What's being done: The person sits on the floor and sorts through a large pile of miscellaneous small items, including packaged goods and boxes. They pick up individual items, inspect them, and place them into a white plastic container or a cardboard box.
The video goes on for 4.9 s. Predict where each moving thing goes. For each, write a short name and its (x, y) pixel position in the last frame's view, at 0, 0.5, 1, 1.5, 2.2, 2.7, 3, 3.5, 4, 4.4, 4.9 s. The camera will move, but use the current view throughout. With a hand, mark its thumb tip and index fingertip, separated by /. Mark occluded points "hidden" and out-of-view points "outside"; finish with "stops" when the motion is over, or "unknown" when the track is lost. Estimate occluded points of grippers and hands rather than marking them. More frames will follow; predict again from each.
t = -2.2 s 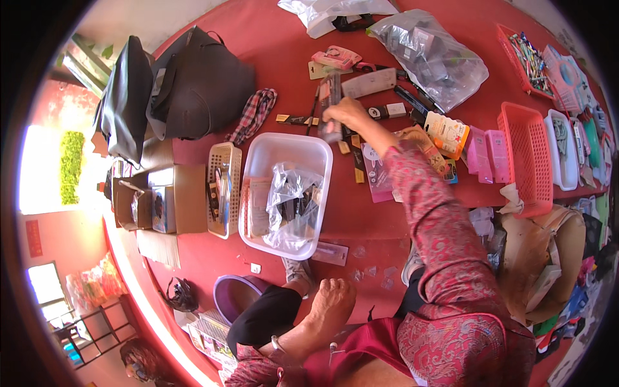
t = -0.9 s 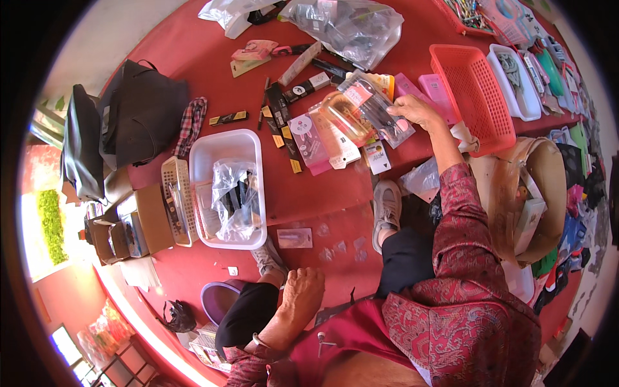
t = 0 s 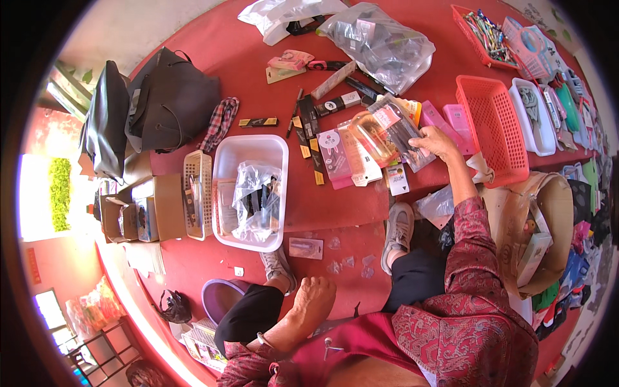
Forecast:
pink cosmetic blister card: (291, 60) (291, 60) (284, 62) (319, 86) (315, 175) (307, 186) stops
pale green blister card: (282, 74) (282, 74) (282, 74) (285, 98) (292, 101) stops
long slim translucent packet: (334, 79) (331, 82) (318, 66) (318, 66) (318, 66) (324, 94) (329, 100) (335, 95) stops
black and pink mascara box: (327, 66) (327, 66) (327, 66) (327, 66) (327, 66) (327, 66) (327, 66) (320, 89) (327, 91) (252, 112) (309, 119)
slim black box with gold ends: (258, 122) (258, 122) (258, 122) (258, 122) (258, 122) (258, 122) (258, 122) (258, 122) (258, 122) (258, 122) (304, 120)
left hand: (328, 297)/(326, 289) (324, 296)/(321, 289) (313, 281)/(310, 274) (312, 276)/(309, 267) (314, 282)/(312, 272) (317, 285)/(315, 279) (318, 288)/(317, 282) (321, 289)/(320, 283) (319, 289)/(316, 284) (318, 291)/(317, 282) (322, 292)/(321, 286)
right hand: (412, 142)/(419, 145) (347, 79)/(344, 64) (297, 70)/(287, 60) (325, 70)/(319, 70) (316, 148)/(303, 129) (341, 87)/(331, 78) (348, 99)/(345, 99) (330, 81)/(324, 83) (330, 94)/(326, 82) (256, 123)/(258, 115) (299, 129)/(304, 127)

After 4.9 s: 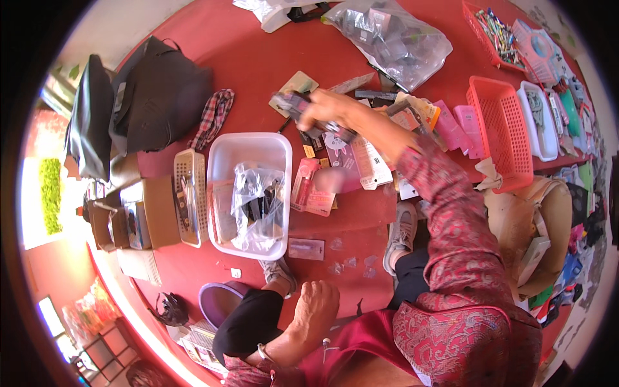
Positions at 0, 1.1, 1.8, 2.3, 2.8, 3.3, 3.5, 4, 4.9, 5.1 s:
black and pink mascara box: (314, 116) (358, 331) (350, 335) (339, 326) (344, 309) (381, 188) (370, 145) (360, 138) stops
clear plastic bag of dark cosmetics: (258, 206) (258, 206) (258, 206) (258, 206) (258, 206) (258, 206) (258, 206) (255, 203) (253, 209) (254, 232)
left hand: (329, 301)/(328, 295) (356, 277)/(363, 275) (356, 282)/(363, 269) (311, 274)/(342, 273) (338, 283)/(349, 286) (365, 302)/(368, 296) (313, 276)/(309, 263) (254, 238)/(246, 229) (241, 252)/(233, 259) (247, 264)/(231, 253)
right hand: (303, 126)/(307, 123) (358, 197)/(351, 198) (337, 230)/(334, 222) (326, 264)/(316, 247) (353, 196)/(349, 202) (368, 174)/(369, 169) (369, 141)/(371, 127) (251, 166)/(251, 159) (231, 164)/(231, 158) (281, 124)/(284, 124)

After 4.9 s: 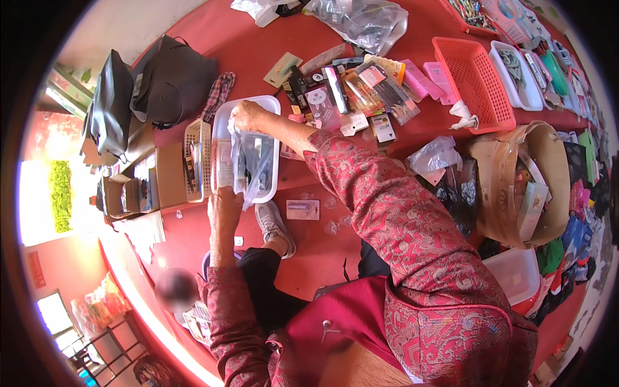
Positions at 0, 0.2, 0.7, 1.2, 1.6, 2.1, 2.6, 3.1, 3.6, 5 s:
bunch of black and gold boxes: (296, 91) (296, 92) (296, 95) (289, 87) (289, 59) (255, 155) (250, 179) (277, 169) (283, 207) (312, 146)
left hand: (237, 191)/(230, 198) (239, 192)/(227, 184) (323, 230)/(319, 222) (325, 229)/(324, 208) (313, 165)/(309, 147) (240, 151)/(270, 133) (249, 165)/(257, 156) (263, 160)/(288, 155) (287, 210)/(296, 193) (317, 212)/(332, 199)
right hand: (232, 122)/(233, 119) (272, 88)/(274, 89) (293, 91)/(303, 86) (283, 92)/(297, 77) (294, 53)/(287, 59) (264, 194)/(251, 152) (248, 180)/(247, 115) (265, 165)/(265, 144) (251, 160)/(261, 148) (298, 111)/(300, 111)

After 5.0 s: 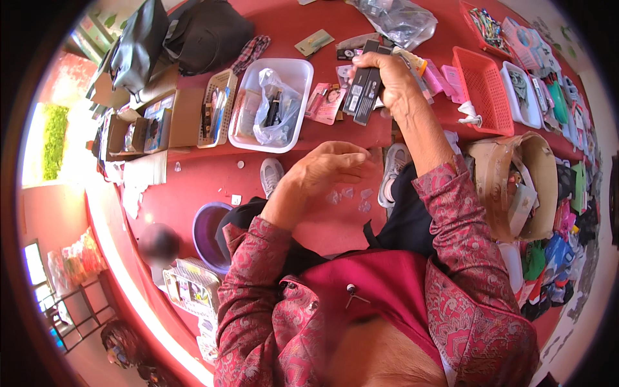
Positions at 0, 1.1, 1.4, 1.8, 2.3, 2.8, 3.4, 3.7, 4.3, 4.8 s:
bunch of black and gold boxes: (366, 84) (319, 109) (324, 92) (270, 109) (282, 108) (256, 79) (270, 112) stops
left hand: (351, 148)/(360, 145) (335, 132)/(353, 133) (254, 108)/(236, 115) (247, 135)/(244, 141) (254, 131)/(247, 126) (260, 138)/(259, 131) (261, 138)/(256, 132) (260, 144)/(256, 142) (249, 137)/(246, 134) (368, 136)/(358, 120)
right hand: (352, 62)/(350, 64) (319, 105)/(311, 108) (325, 78)/(314, 80) (270, 95)/(267, 100) (277, 103)/(280, 102) (257, 69)/(261, 67) (270, 104)/(275, 99) (280, 80)/(289, 64) (269, 55)/(277, 55) (339, 92)/(347, 70)

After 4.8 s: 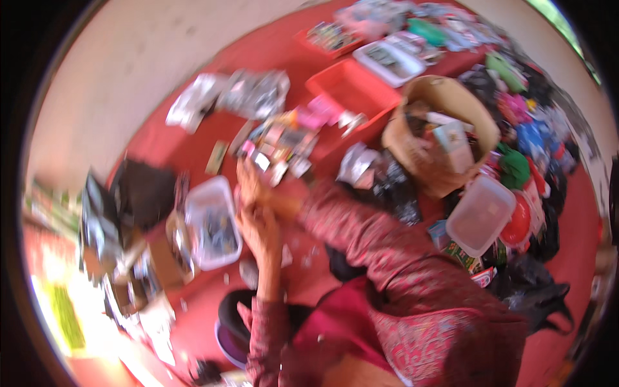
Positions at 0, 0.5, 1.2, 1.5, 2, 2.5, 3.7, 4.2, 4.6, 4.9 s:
left hand: (260, 210)/(248, 204) (265, 199)/(259, 180) (255, 219)/(250, 206) (244, 215)/(238, 203) (255, 229)/(256, 226) (281, 216)/(273, 201) (253, 244)/(238, 228) (265, 238)/(249, 223) (259, 245)/(244, 229) (265, 247)/(254, 233)
right hand: (238, 189)/(233, 171) (261, 176)/(256, 155) (241, 188)/(239, 172) (227, 171)/(229, 165) (242, 203)/(244, 202) (261, 211)/(259, 202) (236, 199)/(232, 185) (244, 202)/(242, 190) (243, 215)/(242, 202) (246, 215)/(242, 201)

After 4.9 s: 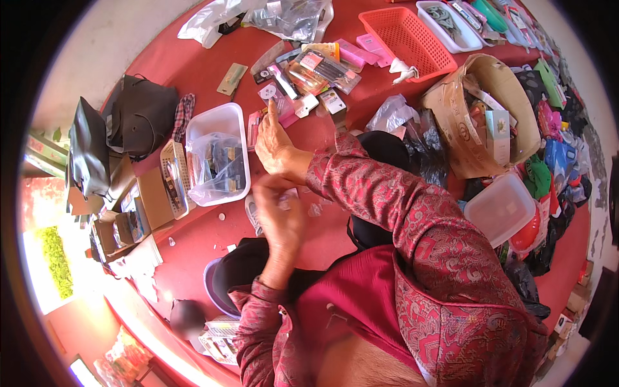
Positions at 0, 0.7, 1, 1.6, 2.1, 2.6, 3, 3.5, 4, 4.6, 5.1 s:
black and pink mascara box: (283, 82) (283, 82) (283, 82) (283, 82) (283, 82) (279, 78) (274, 79) (244, 120) (241, 135) (237, 131) (218, 170)
left hand: (291, 196)/(280, 176) (270, 162)/(243, 143) (255, 162)/(233, 139) (249, 156)/(231, 136) (316, 190)/(314, 184) (308, 200)/(306, 192) (264, 133)/(267, 131) (260, 118)/(275, 120) (283, 136)/(278, 132) (256, 146)/(266, 147) (195, 189)/(190, 206)
right hand: (267, 151)/(264, 132) (253, 179)/(253, 167) (264, 192)/(260, 180) (286, 203)/(283, 198) (283, 70)/(295, 71) (272, 76)/(280, 69) (269, 60)/(261, 62) (256, 100)/(245, 93) (246, 135)/(247, 138) (237, 135)/(236, 136) (211, 167)/(214, 172)

